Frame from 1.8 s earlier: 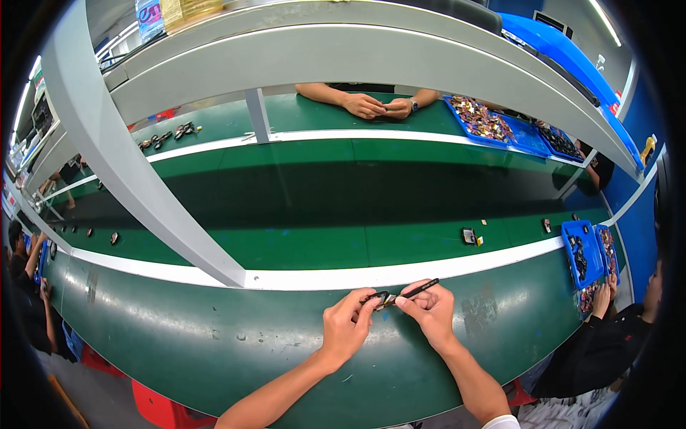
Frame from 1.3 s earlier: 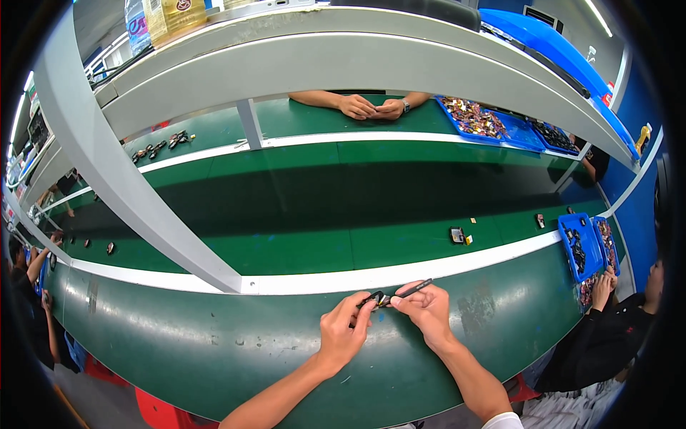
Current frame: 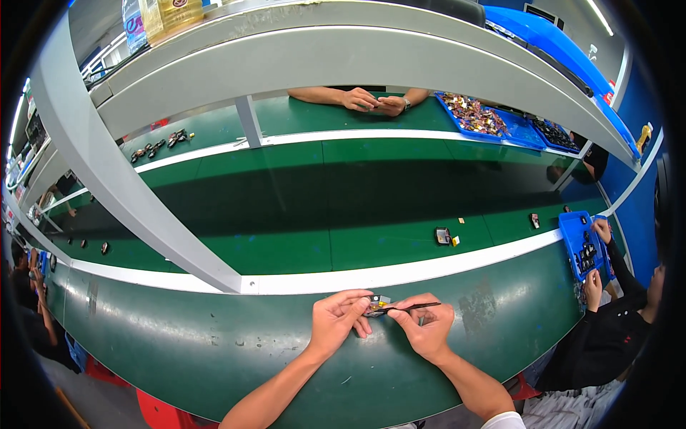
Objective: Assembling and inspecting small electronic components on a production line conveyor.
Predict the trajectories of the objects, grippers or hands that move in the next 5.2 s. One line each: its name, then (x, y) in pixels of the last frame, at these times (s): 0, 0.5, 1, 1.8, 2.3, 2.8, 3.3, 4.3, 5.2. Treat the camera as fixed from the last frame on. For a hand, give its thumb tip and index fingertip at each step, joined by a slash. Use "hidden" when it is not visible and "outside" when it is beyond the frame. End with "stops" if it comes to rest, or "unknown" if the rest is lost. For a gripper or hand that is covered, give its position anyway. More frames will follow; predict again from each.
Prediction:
small black electronic module: (376, 306) (376, 305) (376, 305) (376, 305) (376, 305) (377, 306) (377, 307) (375, 306) (329, 251)
left hand: (364, 300)/(371, 294) (363, 300)/(370, 294) (364, 299)/(371, 293) (364, 300)/(371, 294) (365, 301)/(372, 294) (365, 300)/(372, 294) (365, 301)/(372, 296) (364, 300)/(371, 295) (314, 242)/(315, 237)
right hand: (391, 311)/(398, 306) (391, 314)/(398, 311) (391, 314)/(397, 313) (392, 313)/(397, 313) (392, 313)/(397, 312) (392, 311)/(399, 311) (391, 311)/(399, 306) (387, 317)/(393, 313) (396, 296)/(401, 291)

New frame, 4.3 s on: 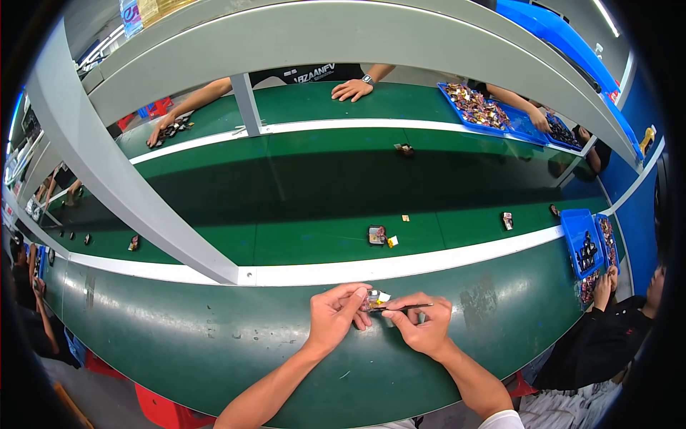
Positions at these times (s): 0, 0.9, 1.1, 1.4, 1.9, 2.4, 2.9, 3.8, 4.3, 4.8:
black tweezers: (405, 308) (410, 291) (406, 289) (403, 291) (404, 288) (411, 287) (408, 288) (417, 283) (409, 297) (406, 298)
small black electronic module: (375, 300) (328, 242) (296, 224) (278, 232) stops
small black electronic module: (377, 235) (377, 235) (377, 235) (372, 242) (357, 252) (379, 301) (374, 299) (379, 298) (379, 302) (380, 304)
left hand: (364, 293)/(371, 287) (313, 233)/(314, 228) (286, 213)/(278, 209) (363, 231)/(357, 224) (337, 238)/(331, 237) (364, 286)/(360, 284) (364, 285)/(361, 284) (367, 288)/(371, 277) (364, 287)/(373, 282) (364, 289)/(374, 285)
right hand: (387, 311)/(393, 306) (397, 290)/(402, 284) (394, 289)/(400, 283) (393, 291)/(399, 284) (393, 291)/(399, 285) (397, 294)/(403, 288) (394, 294)/(401, 287) (401, 291)/(406, 283) (391, 302)/(398, 297) (389, 302)/(396, 297)

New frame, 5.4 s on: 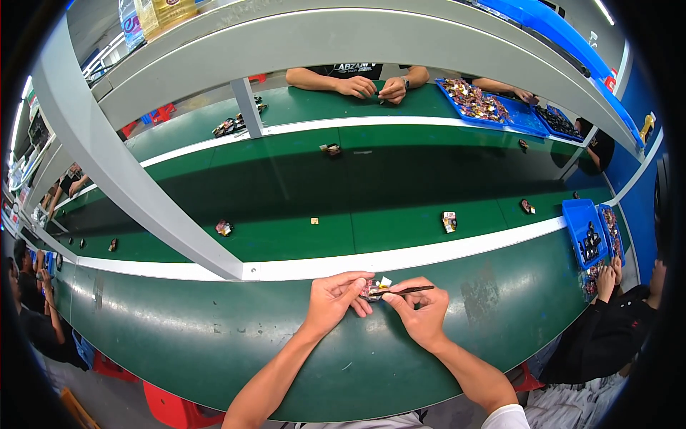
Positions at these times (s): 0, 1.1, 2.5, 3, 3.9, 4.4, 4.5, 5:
black tweezers: (405, 291) (401, 295) (395, 304) (394, 304) (397, 301) (396, 301) (395, 300) (392, 297)
right hand: (388, 294)/(394, 290) (385, 297)/(391, 293) (380, 301)/(383, 302) (377, 302)/(382, 303) (382, 300)/(386, 298) stops

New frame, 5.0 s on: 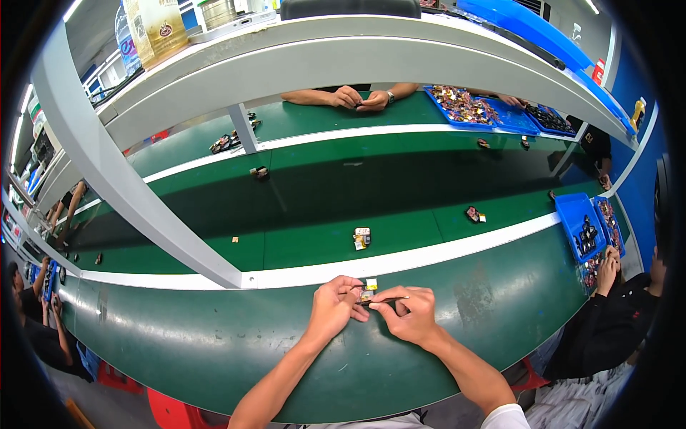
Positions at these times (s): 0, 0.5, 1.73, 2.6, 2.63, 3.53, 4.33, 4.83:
black tweezers: (386, 300) (396, 288) (388, 291) (401, 284) (400, 284) (405, 281) (401, 290) (402, 290)
small black electronic module: (363, 294) (311, 227) (223, 234) stops
small black electronic module: (362, 238) (362, 238) (335, 252) (366, 282) (365, 282) (369, 284) stops
left hand: (359, 288)/(363, 286) (298, 225)/(299, 228) (327, 242)/(320, 243) (360, 279)/(362, 278) (359, 279)/(362, 278) (363, 282)/(366, 277) stops
right hand: (376, 301)/(379, 299) (385, 289)/(390, 283) (378, 294)/(384, 288) (387, 289)/(393, 283) (387, 288)/(392, 283) (389, 288)/(393, 281) (386, 293)/(392, 288) (386, 293)/(392, 288)

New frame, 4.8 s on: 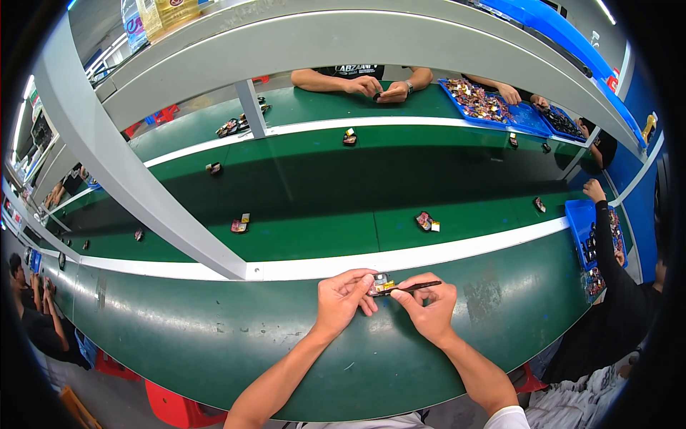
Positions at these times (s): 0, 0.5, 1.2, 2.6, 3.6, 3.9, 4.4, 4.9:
black tweezers: (412, 287) (410, 291) (405, 292) (411, 283) (414, 277) (410, 278) (415, 275) (417, 274)
small black electronic module: (381, 285) (381, 285) (379, 287) (331, 196) (285, 225) stops
small black electronic module: (426, 221) (426, 221) (426, 221) (426, 221) (383, 283) (381, 281) (385, 281) (388, 280)
left hand: (369, 277)/(377, 274) (368, 278)/(377, 275) (369, 279)/(378, 276) (342, 205)/(336, 201) (371, 272)/(372, 269) (374, 274)/(375, 271) (379, 278)/(379, 271) (379, 279)/(378, 271)

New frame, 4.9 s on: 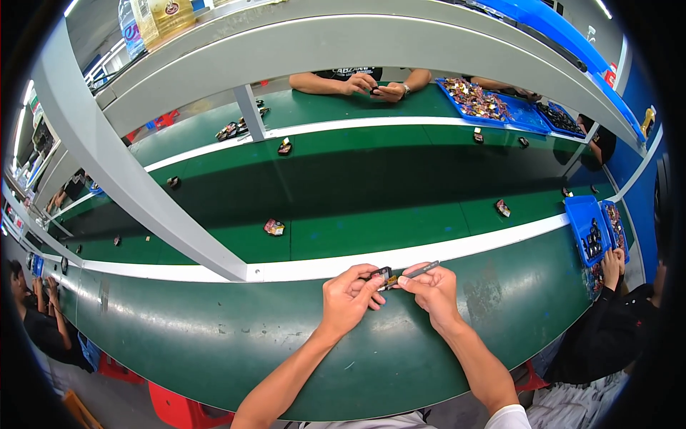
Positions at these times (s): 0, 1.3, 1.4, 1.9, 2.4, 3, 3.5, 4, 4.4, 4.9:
black tweezers: (416, 273) (417, 277) (416, 279) (412, 284) (410, 287) (409, 287) (406, 292) (401, 298) (398, 300) (397, 294)
small black electronic module: (385, 279) (383, 283) (382, 283) (380, 282) (380, 283) (379, 283) (377, 284) (375, 286) (372, 287) (366, 272)
left hand: (379, 279)/(378, 270) (373, 278)/(379, 270) (374, 278)/(379, 271) (371, 275)/(380, 271) (371, 276)/(379, 271) (370, 274)/(378, 274) (368, 274)/(375, 273) (368, 276)/(374, 273) (372, 283)/(375, 272) (357, 265)/(357, 259)
right hand: (403, 279)/(405, 274) (401, 284)/(406, 277) (400, 284)/(407, 278) (398, 288)/(403, 285) (394, 290)/(400, 285) (394, 290)/(399, 288) (391, 294)/(396, 288) (387, 297)/(391, 297) (386, 296)/(388, 299) (383, 292)/(386, 292)

